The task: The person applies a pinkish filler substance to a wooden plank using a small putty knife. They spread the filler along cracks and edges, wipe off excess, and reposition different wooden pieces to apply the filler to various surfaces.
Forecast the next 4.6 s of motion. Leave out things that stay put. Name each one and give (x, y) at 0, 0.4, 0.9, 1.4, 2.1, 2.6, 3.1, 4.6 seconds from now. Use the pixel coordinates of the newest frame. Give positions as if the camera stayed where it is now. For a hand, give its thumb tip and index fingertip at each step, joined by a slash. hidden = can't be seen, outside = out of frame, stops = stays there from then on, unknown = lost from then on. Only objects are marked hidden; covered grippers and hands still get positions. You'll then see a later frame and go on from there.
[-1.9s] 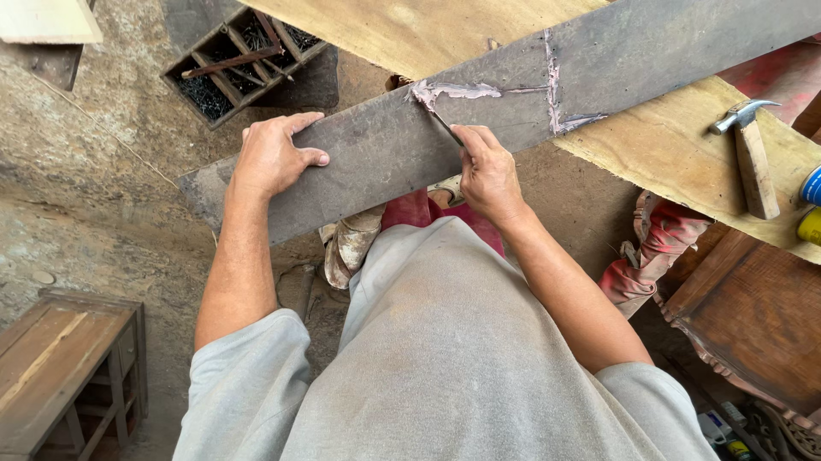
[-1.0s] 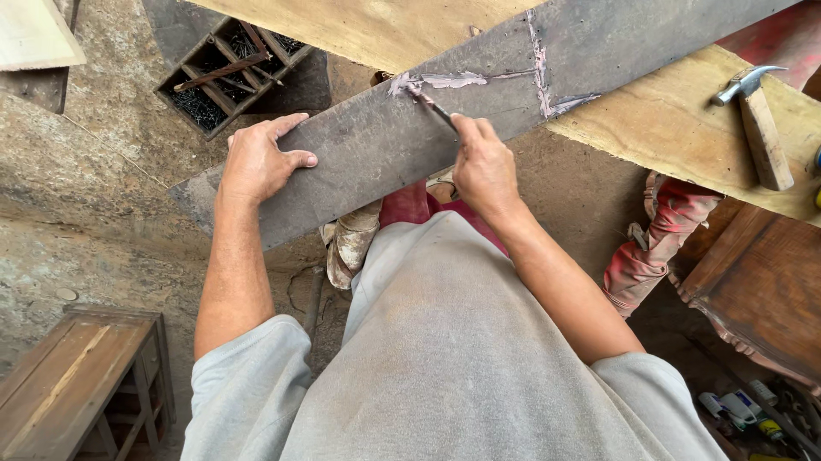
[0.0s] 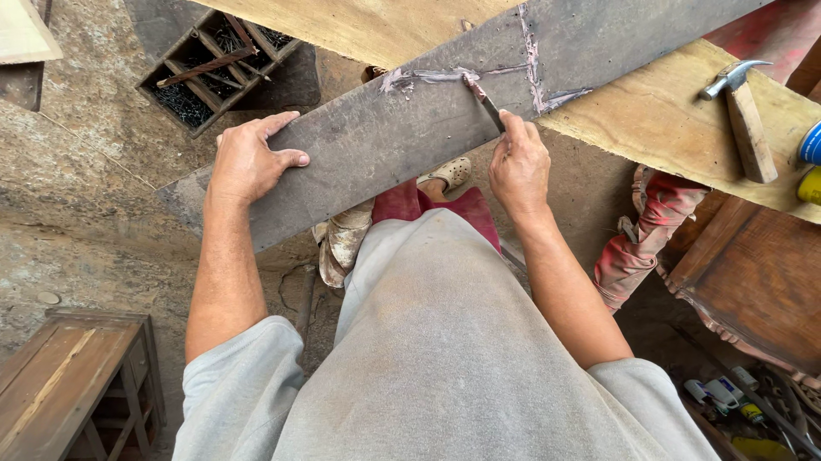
putty knife: (488, 105) (475, 113) (426, 111) (407, 118) (377, 133) (379, 135) (392, 130) (541, 67)
right hand: (507, 134)/(504, 112) (485, 148)/(482, 126) (448, 143)/(440, 117) (445, 137)/(435, 117) (409, 159)/(403, 137) (422, 159)/(407, 139) (430, 155)/(416, 133) (542, 93)/(540, 76)

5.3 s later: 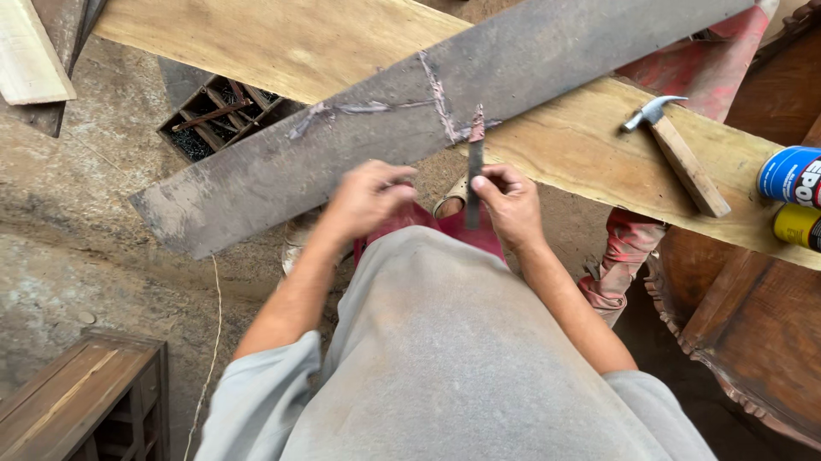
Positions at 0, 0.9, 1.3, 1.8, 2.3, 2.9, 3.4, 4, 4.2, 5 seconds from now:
long dark wooden plank: (439, 100) (439, 100) (439, 100) (439, 100) (439, 100) (439, 100) (422, 105) (412, 102) (421, 106) (437, 107)
putty knife: (475, 164) (372, 209) (339, 233) (101, 119) (26, 28) outside stops
claw hammer: (682, 158) (682, 158) (682, 158) (682, 158) (682, 158) (682, 158) (661, 172) (753, 251) (730, 250) (730, 250)
left hand: (408, 196)/(410, 175) (397, 229)/(396, 232) (369, 246)/(368, 250) (148, 123)/(171, 134) (59, 19)/(86, 41) (230, 144)/(203, 99) (241, 165)/(215, 139) (233, 178)/(215, 147) (233, 174)/(221, 143) (212, 157)/(204, 131)
right hand: (476, 181)/(477, 175) (804, 349)/(676, 329) outside (371, 240)/(365, 206) (432, 231)/(441, 202) (522, 179)/(536, 157) (636, 189)/(663, 170) (706, 222)/(722, 215) (635, 133)/(657, 101) (618, 98)/(627, 81)

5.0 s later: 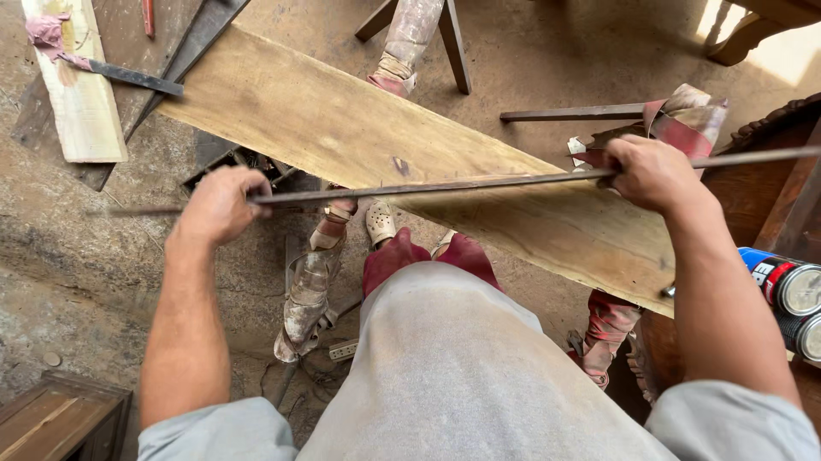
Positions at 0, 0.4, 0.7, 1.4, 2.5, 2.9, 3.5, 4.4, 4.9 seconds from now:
long dark wooden plank: (455, 184) (468, 151) (481, 159) (472, 166) (470, 185) (464, 184) (456, 196) stops
putty knife: (126, 76) (126, 76) (126, 76) (126, 76) (126, 76) (126, 76) (126, 76) (125, 177) (149, 123)
pale mixing board with pink filler: (74, 74) (74, 74) (74, 74) (74, 74) (74, 74) (74, 74) (74, 74) (95, 189) (70, 188)
left hand: (268, 215)/(265, 194) (304, 113)/(310, 112) (306, 142)/(311, 135) (310, 144)/(318, 137) (331, 180)/(353, 118) (326, 186)/(371, 125) (302, 203)/(284, 148) (140, 230)/(44, 226) (120, 239)/(25, 220)
right hand: (609, 183)/(615, 171) (644, 205)/(644, 199) (599, 233)/(598, 221) (574, 244)/(576, 208) (565, 276)/(579, 204) (565, 270)/(572, 200) (552, 218)/(554, 178) (121, 199)/(107, 178) (138, 132)/(137, 124)

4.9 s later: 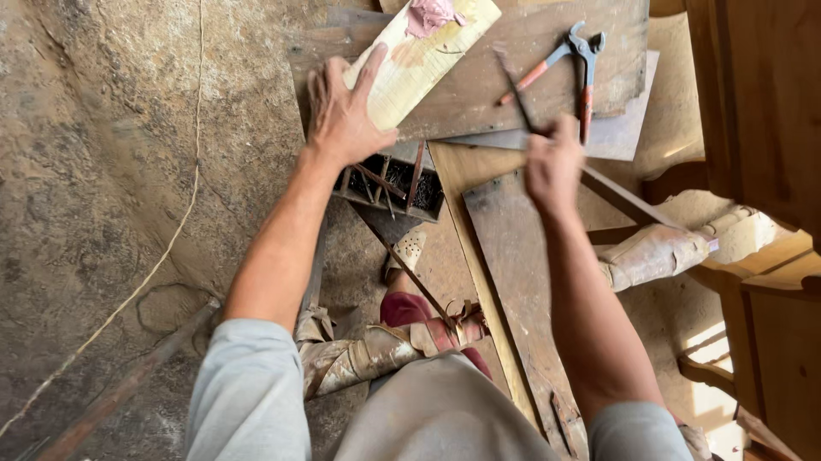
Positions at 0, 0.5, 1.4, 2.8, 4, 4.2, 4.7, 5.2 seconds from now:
putty knife: (516, 92) (669, 95) (606, 83) outside outside outside outside hidden
pale mixing board with pink filler: (417, 54) outside outside outside stops
orange-handled pincers: (571, 70) (571, 70) (571, 70) (585, 71) (637, 77) (666, 123) (757, 270) (757, 270)
short brown wooden plank: (494, 74) (494, 74) (494, 74) (488, 65) (486, 95) (504, 125) (602, 333) (525, 457)
left hand: (384, 135)/(371, 40) (384, 39)/outside (421, 41)/outside (444, 155)/(451, 51) (362, 207)/(396, 178) (379, 218)/(414, 201) (503, 308)/(530, 329) (479, 376)/(531, 359)
right hand: (540, 133)/(548, 130) (630, 114)/(640, 113) (590, 132)/(584, 121) (599, 123)/(598, 123) (625, 114)/(622, 117) (609, 118)/(601, 114) (668, 412)/(670, 390) outside

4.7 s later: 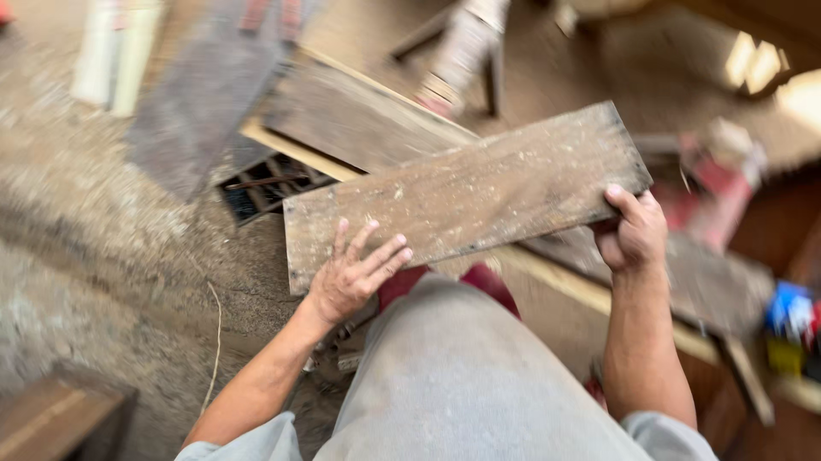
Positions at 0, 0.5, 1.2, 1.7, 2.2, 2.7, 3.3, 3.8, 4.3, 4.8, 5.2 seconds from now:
claw hammer: hidden (755, 411) (755, 411) (706, 391) (708, 456) (775, 428) (730, 410) stops
short brown wooden plank: (468, 195) (596, 337) (565, 322) (516, 300) (535, 300) (533, 296) (575, 321) (588, 328) (586, 323) (579, 319) (579, 316)
left hand: (372, 263)/(408, 255) (460, 314)/(491, 258) (452, 255)/(450, 260) (444, 247)/(436, 252) (465, 247)/(454, 254) (459, 249)/(448, 255) (464, 243)/(451, 248) (494, 255)/(504, 229) (489, 258)/(495, 230) (485, 256)/(491, 229) (479, 255)/(479, 228)
right hand: (614, 183)/(609, 159) (667, 436)/(670, 413) (643, 396)/(636, 381) (675, 386)/(698, 381) outside/(682, 455) (736, 419)/(736, 420) (650, 375)/(657, 368) (641, 366)/(662, 354) (654, 358)/(678, 346) (646, 354)/(668, 343) (644, 347)/(663, 335)

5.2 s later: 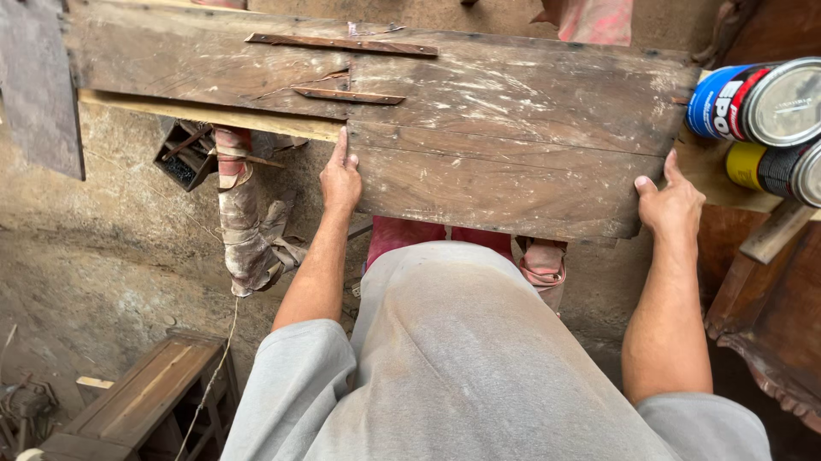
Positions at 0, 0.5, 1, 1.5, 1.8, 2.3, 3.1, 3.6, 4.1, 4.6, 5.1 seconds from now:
short brown wooden plank: (503, 179) (504, 178) (502, 179) (501, 175) (520, 172) (520, 169) (522, 170) (515, 161) (519, 168) (527, 160) (528, 187)
left hand: (356, 162)/(344, 134) (357, 159)/(345, 128) (381, 150)/(364, 114) (475, 154)/(479, 113) (479, 158)/(481, 118) (480, 154)/(481, 113) (431, 225)/(434, 213) (316, 271)/(328, 275) (205, 316)/(226, 292) (266, 281)/(300, 260) (277, 270)/(315, 255)
right hand: (637, 183)/(672, 154) (640, 182)/(678, 154) (652, 175)/(691, 147) (655, 175)/(696, 151) (664, 170)/(703, 144) (664, 167)/(701, 140) (506, 170)/(518, 122) (518, 164)/(527, 111) (525, 169)/(531, 117) (539, 160)/(539, 113) (532, 180)/(534, 130)

